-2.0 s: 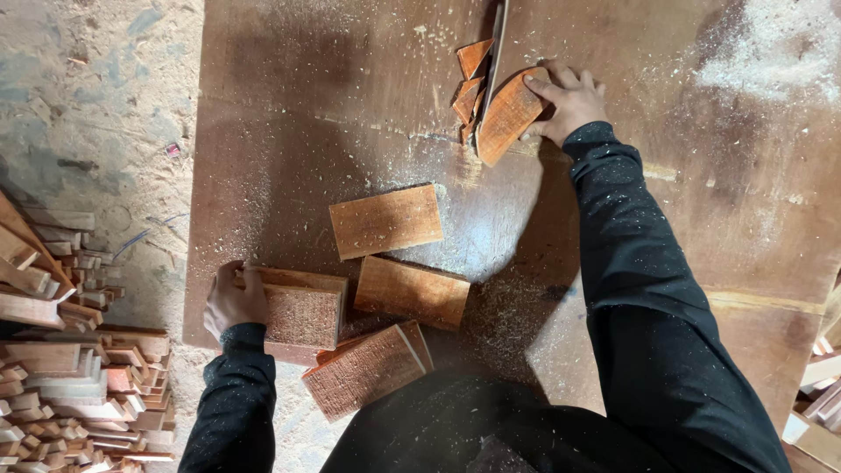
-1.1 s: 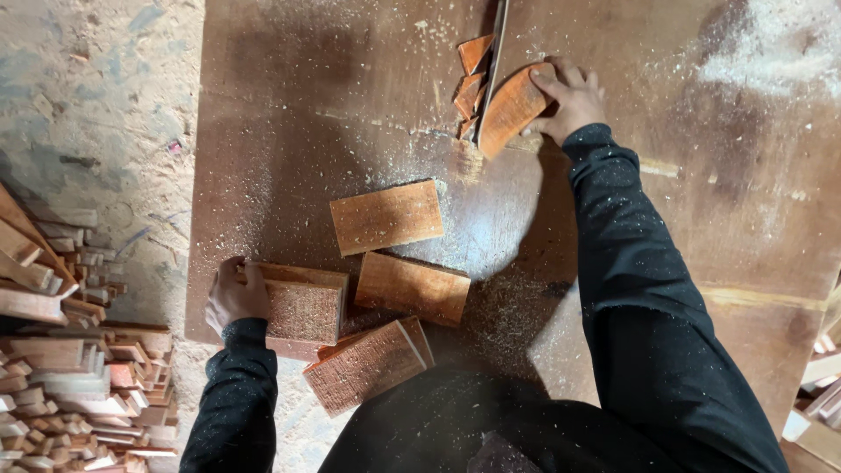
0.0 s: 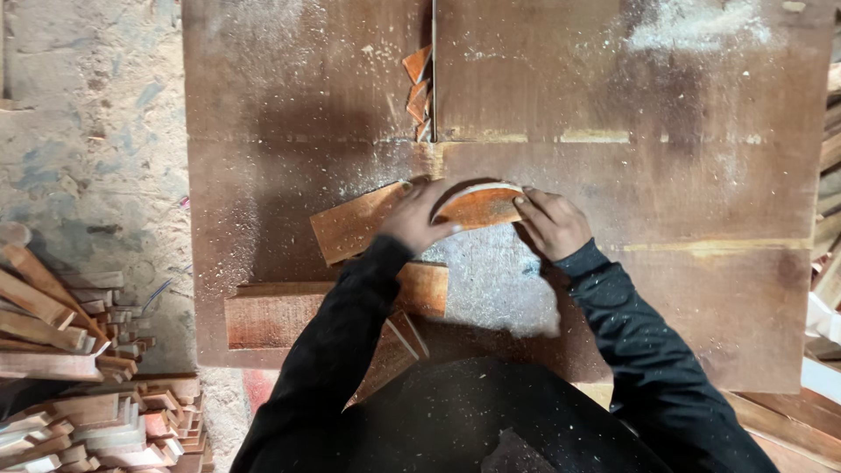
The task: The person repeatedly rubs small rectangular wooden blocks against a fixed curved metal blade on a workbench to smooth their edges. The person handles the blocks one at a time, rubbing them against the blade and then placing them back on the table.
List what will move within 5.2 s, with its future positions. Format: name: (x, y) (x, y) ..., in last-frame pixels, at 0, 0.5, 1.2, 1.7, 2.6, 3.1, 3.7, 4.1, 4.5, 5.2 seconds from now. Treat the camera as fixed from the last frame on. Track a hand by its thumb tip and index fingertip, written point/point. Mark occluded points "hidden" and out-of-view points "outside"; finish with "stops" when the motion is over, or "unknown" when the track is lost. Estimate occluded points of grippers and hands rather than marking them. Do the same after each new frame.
curved wooden block: (480, 206) (395, 144) (315, 43) (355, 182) hidden hidden hidden hidden hidden hidden
orange-brown wooden block: (420, 288) (420, 288) (420, 288) (420, 288) (420, 288) (402, 237) (503, 177) (483, 132) (480, 116) (483, 69)
left hand: (457, 226)/(436, 181) (374, 155)/(367, 139) (298, 55)/(290, 68) (328, 201)/(318, 199) (216, 327)/(230, 327) (257, 231)/(229, 230) (255, 232)/(262, 241) (259, 232)/(259, 237) (258, 242)/(259, 246) (254, 240)/(260, 246)
right hand: (521, 216)/(521, 197) (530, 212)/(538, 189) (538, 224)/(543, 203) (550, 200)/(555, 183) (565, 187)/(572, 166) (443, 279)/(424, 226) (509, 224)/(523, 184) (486, 177)/(504, 139) (483, 158)/(501, 126) (480, 115)/(500, 79)

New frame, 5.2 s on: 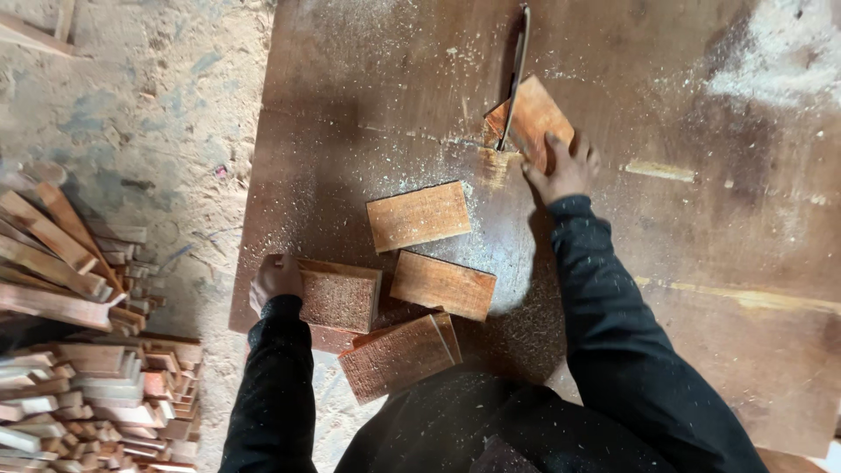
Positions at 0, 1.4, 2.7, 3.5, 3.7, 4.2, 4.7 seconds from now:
orange-brown wooden block: (536, 124) (543, 124) (517, 213) (534, 145) (534, 125) (532, 162) (530, 143)
right hand: (526, 166)/(551, 135) (511, 183)/(543, 140) (525, 249)/(538, 219) (537, 186)/(549, 153) (534, 164)/(546, 130) (529, 203)/(543, 170) (521, 181)/(542, 150)

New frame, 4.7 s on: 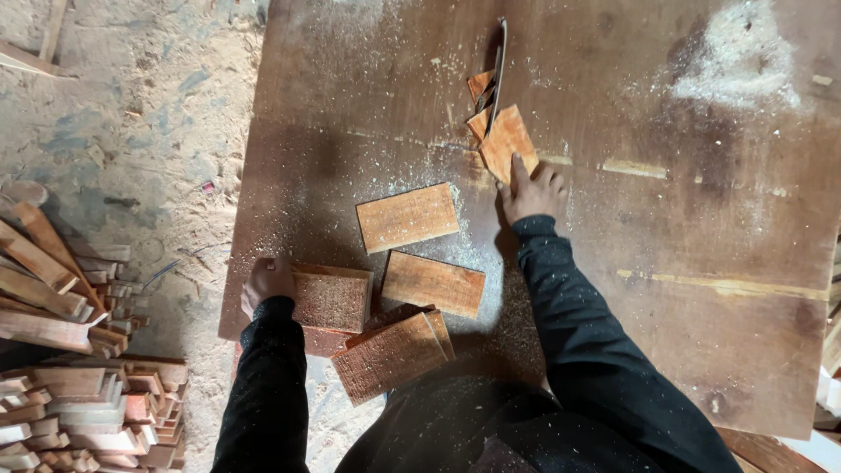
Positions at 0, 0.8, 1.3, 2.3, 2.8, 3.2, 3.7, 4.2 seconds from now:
orange-brown wooden block: (507, 145) (511, 164) (506, 159) (515, 135) (511, 153) (513, 138) (517, 142) (522, 181)
right hand: (501, 184)/(518, 154) (509, 219)/(522, 178) (505, 211)/(512, 180) (511, 187)/(516, 155) (502, 204)/(510, 170) (497, 190)/(509, 158) (512, 186)/(513, 157) (522, 220)/(539, 188)

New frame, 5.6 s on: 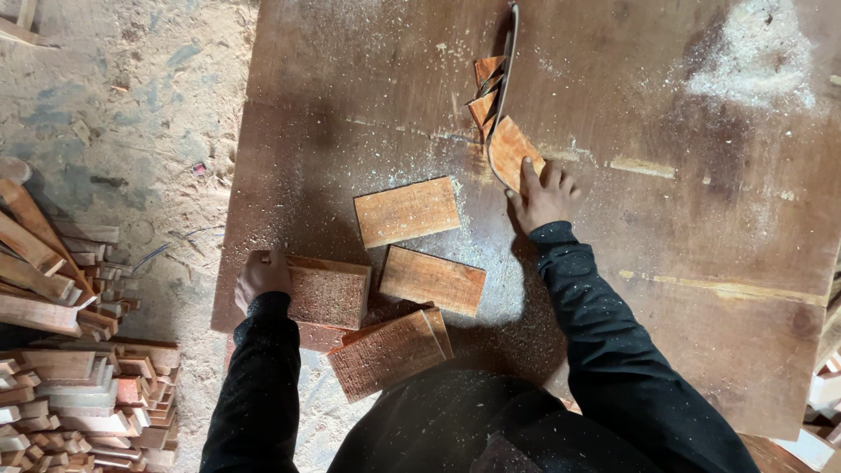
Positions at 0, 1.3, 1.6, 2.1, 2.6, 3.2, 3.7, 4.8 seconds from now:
orange-brown wooden block: (515, 155) (514, 133) (517, 127) (518, 152) (515, 147) (516, 131) (518, 116) (510, 148)
right hand: (509, 192)/(529, 159) (498, 171)/(526, 141) (502, 164)/(530, 133) (519, 205)/(525, 166) (506, 200)/(518, 166) (500, 182)/(517, 148) (506, 160)/(520, 123) (509, 203)/(513, 167)

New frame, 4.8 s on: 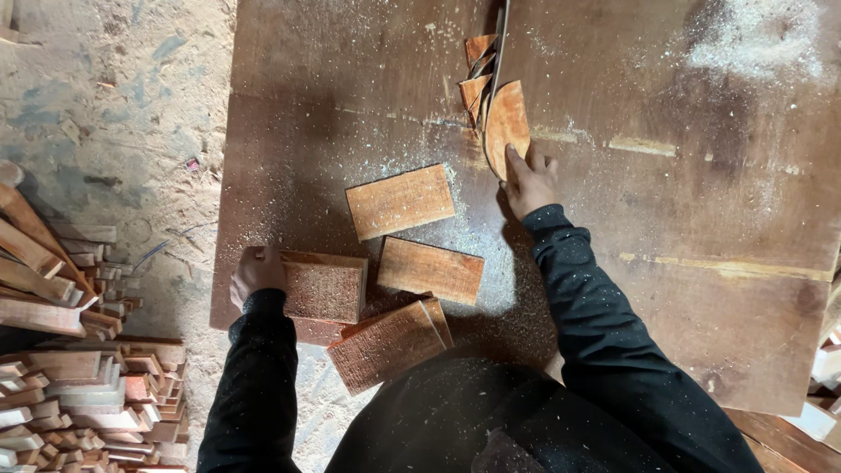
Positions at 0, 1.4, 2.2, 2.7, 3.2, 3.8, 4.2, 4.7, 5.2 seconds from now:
orange-brown wooden block: (506, 129) (514, 90) (550, 233) (530, 197) (515, 146) (518, 139) (514, 124) (517, 139) (513, 137)
right hand: (506, 186)/(509, 149) (496, 141)/(512, 106) (543, 186)/(564, 178) (528, 235)/(539, 205) (534, 186)/(525, 151) (536, 174)/(527, 139) (516, 167)/(521, 135) (537, 177)/(526, 146) (512, 179)/(520, 144)

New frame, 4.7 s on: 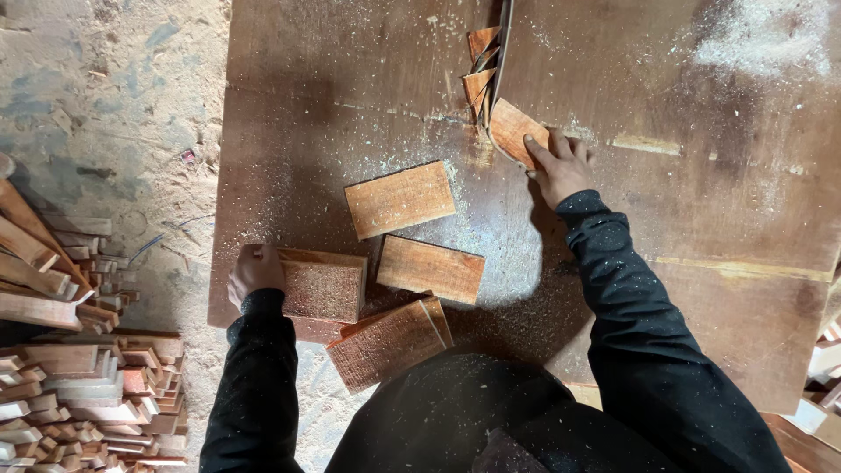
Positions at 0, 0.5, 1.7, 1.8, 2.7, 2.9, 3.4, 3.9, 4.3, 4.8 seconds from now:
orange-brown wooden block: (519, 134) (515, 132) (515, 99) (514, 98) (512, 130) (511, 126) (514, 111) (513, 115) (512, 121) (514, 162)
left hand: (261, 245)/(266, 250) (262, 245)/(267, 253) (263, 247)/(265, 252) (263, 245)/(264, 250) (261, 247)/(266, 252) (262, 247)/(266, 252) (261, 247)/(264, 252) (261, 246)/(263, 250) (258, 246)/(264, 251) (262, 232)/(248, 235)
right hand: (538, 173)/(528, 141) (513, 175)/(522, 140) (497, 145)/(519, 109) (499, 145)/(518, 109) (504, 186)/(516, 148) (503, 182)/(516, 142) (497, 166)/(516, 128) (494, 170)/(515, 131) (493, 172)/(514, 134) (513, 201)/(523, 173)

